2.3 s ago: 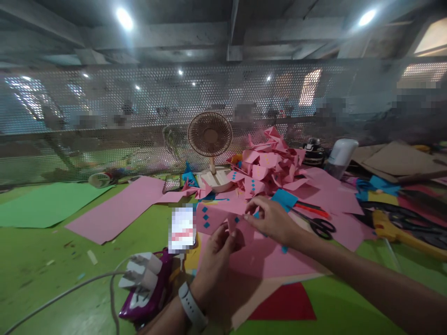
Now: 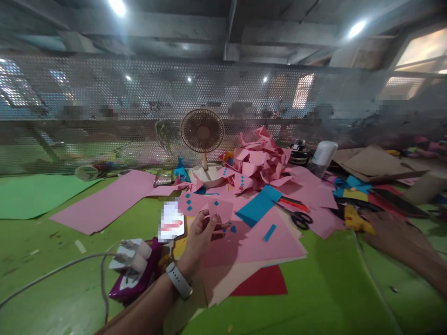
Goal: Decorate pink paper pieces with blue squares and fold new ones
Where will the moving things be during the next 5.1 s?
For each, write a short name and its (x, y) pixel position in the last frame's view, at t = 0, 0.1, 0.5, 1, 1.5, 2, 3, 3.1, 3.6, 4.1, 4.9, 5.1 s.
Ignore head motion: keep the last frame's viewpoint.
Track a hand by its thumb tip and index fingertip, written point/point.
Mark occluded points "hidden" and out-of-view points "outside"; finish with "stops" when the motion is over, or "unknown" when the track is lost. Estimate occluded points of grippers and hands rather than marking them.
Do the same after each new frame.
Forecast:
yellow hot glue gun: hidden hidden hidden (271, 204) (253, 219) stops

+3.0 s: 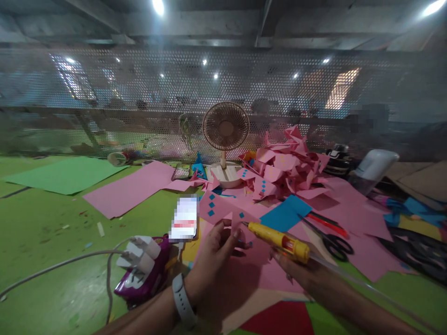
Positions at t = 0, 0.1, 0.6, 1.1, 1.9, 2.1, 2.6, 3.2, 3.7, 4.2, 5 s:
folded pink paper piece with blue diamonds: (228, 211) (228, 211) (228, 211) (229, 211) (229, 211) (229, 211) (227, 209) (229, 207) (219, 206) stops
yellow hot glue gun: (281, 242) (282, 243) (281, 245) (281, 244) (282, 247) (281, 247) (324, 231) (439, 265) (430, 263) (427, 270) (427, 270)
small blue paper square: (242, 215) (242, 215) (242, 215) (242, 215) (242, 215) (241, 216) (241, 214) (242, 211) (232, 204) (226, 201) (228, 205)
left hand: (243, 231)/(240, 228) (242, 231)/(240, 229) (243, 233)/(240, 228) (243, 232)/(240, 228) (244, 232)/(241, 230) (244, 232)/(240, 229) (241, 231)/(237, 228) (245, 228)/(239, 222) (236, 225)/(232, 218) (230, 220)/(224, 215) (232, 222)/(227, 217)
right hand: (279, 254)/(274, 256) (278, 254)/(273, 252) (276, 256)/(274, 251) (277, 256)/(278, 260) (279, 258)/(278, 261) (278, 258)/(278, 260) (309, 239)/(306, 236) (440, 277)/(440, 253) (407, 255)/(403, 246) (251, 219)/(249, 217) (249, 220)/(248, 221)

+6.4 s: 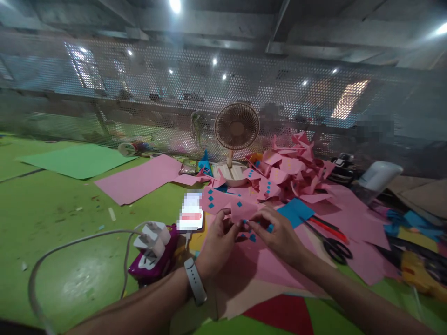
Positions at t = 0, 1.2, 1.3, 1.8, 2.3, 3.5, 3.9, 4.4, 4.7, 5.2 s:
folded pink paper piece with blue diamonds: (228, 204) (227, 205) (227, 205) (228, 206) (228, 207) (237, 210) (237, 212) (242, 208) stops
small blue paper square: (240, 204) (240, 205) (240, 205) (240, 206) (240, 206) (251, 212) (251, 214) (254, 217) (256, 220) (255, 221)
left hand: (244, 221)/(236, 214) (244, 222)/(235, 211) (244, 222)/(234, 210) (244, 221)/(232, 207) (245, 222)/(233, 209) (253, 229)/(254, 228) (253, 230)/(253, 232) (255, 233)/(255, 238) stops
right hand: (250, 223)/(251, 225) (252, 225)/(251, 223) (251, 226)/(250, 224) (250, 226)/(249, 225) (250, 224)/(249, 225) (258, 220)/(258, 226) (258, 221)/(258, 224) (261, 226)/(261, 228) (261, 230)/(260, 230) (261, 230)/(259, 231)

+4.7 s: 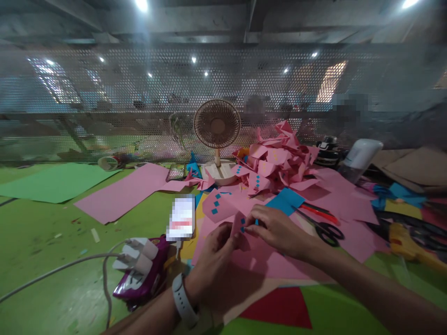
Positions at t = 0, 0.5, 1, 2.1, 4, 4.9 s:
folded pink paper piece with blue diamonds: (229, 210) (230, 211) (229, 211) (224, 213) (217, 209) (221, 208)
yellow hot glue gun: (406, 242) (406, 242) (406, 242) (406, 242) hidden (279, 240)
small blue paper square: (243, 221) (243, 222) (242, 222) (238, 218) (230, 209) (235, 210)
small blue paper square: (242, 229) (243, 230) (242, 230) (239, 226) (232, 216) (237, 218)
left hand: (242, 232)/(246, 238) (244, 233)/(246, 238) (244, 230)/(245, 241) (243, 231)/(243, 237) (235, 223)/(231, 228) (238, 227)/(236, 226)
right hand: (250, 229)/(250, 230) (250, 229)/(249, 231) (248, 228)/(247, 230) (246, 220)/(252, 230) unknown

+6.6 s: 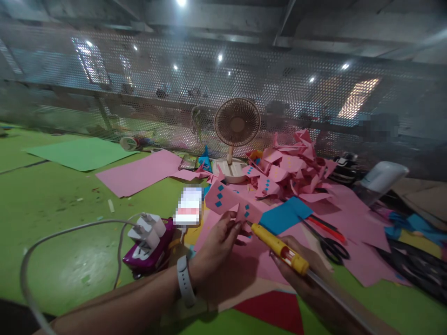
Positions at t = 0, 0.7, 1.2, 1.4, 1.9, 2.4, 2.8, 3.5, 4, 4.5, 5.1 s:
folded pink paper piece with blue diamonds: (234, 202) (235, 202) (235, 203) (236, 203) (235, 203) (232, 203) (232, 204) (232, 203) (231, 200) (218, 196) (222, 196)
yellow hot glue gun: (279, 248) (281, 250) (281, 248) (283, 247) (283, 247) (276, 255) (269, 260) (335, 240) (409, 271) (417, 265) (417, 275)
small blue paper square: (247, 207) (248, 207) (248, 208) (248, 207) (248, 207) (245, 206) (245, 207) (246, 206) (244, 200) (230, 191) (232, 195)
small blue paper square: (247, 215) (248, 215) (248, 215) (248, 215) (249, 216) (246, 213) (246, 215) (246, 214) (244, 207) (232, 197) (234, 201)
left hand: (247, 224)/(245, 222) (247, 224)/(245, 224) (247, 225)/(245, 223) (247, 224)/(244, 221) (249, 224)/(246, 222) (247, 224)/(244, 230) (246, 224)/(244, 230) (246, 223)/(245, 227) (247, 218)/(244, 219) (234, 209)/(232, 209) (236, 211)/(233, 214)
right hand: (279, 257)/(278, 254) (280, 258)/(277, 254) (280, 257)/(278, 255) (280, 257)/(278, 253) (281, 258)/(278, 254) (282, 261)/(270, 247) (279, 269)/(269, 247) (318, 243)/(316, 224) (404, 280)/(418, 251) (387, 252)/(386, 250) (252, 234)/(252, 231)

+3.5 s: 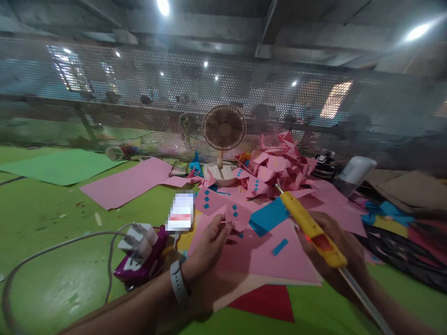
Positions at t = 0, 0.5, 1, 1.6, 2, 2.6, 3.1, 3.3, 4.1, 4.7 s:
folded pink paper piece with blue diamonds: (222, 206) (221, 202) (207, 200) (212, 200) (212, 200) (214, 201) (215, 206) (216, 207) (221, 208) (221, 211)
yellow hot glue gun: (312, 230) (381, 252) (384, 245) (383, 253) stops
small blue paper square: (235, 207) (233, 202) (219, 194) (222, 198) (223, 198) (226, 200) (228, 203) (228, 204) (234, 208) (234, 210)
small blue paper square: (235, 215) (233, 209) (222, 200) (224, 203) (225, 204) (228, 206) (230, 209) (230, 210) (235, 214) (235, 216)
small blue paper square: hidden hidden (239, 229) (239, 229) (241, 228) (243, 218) (234, 218) (234, 218) (240, 220) (237, 222)
left hand: (235, 223)/(235, 227) (236, 219)/(234, 220) (223, 211)/(222, 211) (226, 213)/(224, 216) (226, 214)/(227, 215) (228, 216)/(229, 218) (232, 220)/(231, 222) (233, 221)/(231, 221) (236, 221)/(237, 224) (239, 226)/(230, 226)
right hand: (300, 234)/(298, 217) (378, 260)/(387, 234) (361, 237)/(361, 236) (244, 234)/(243, 231) (245, 232)/(243, 232) (247, 222)/(244, 224) (239, 219)/(236, 223) (239, 219)/(237, 222) (243, 221)/(240, 225) (241, 225)/(237, 226)

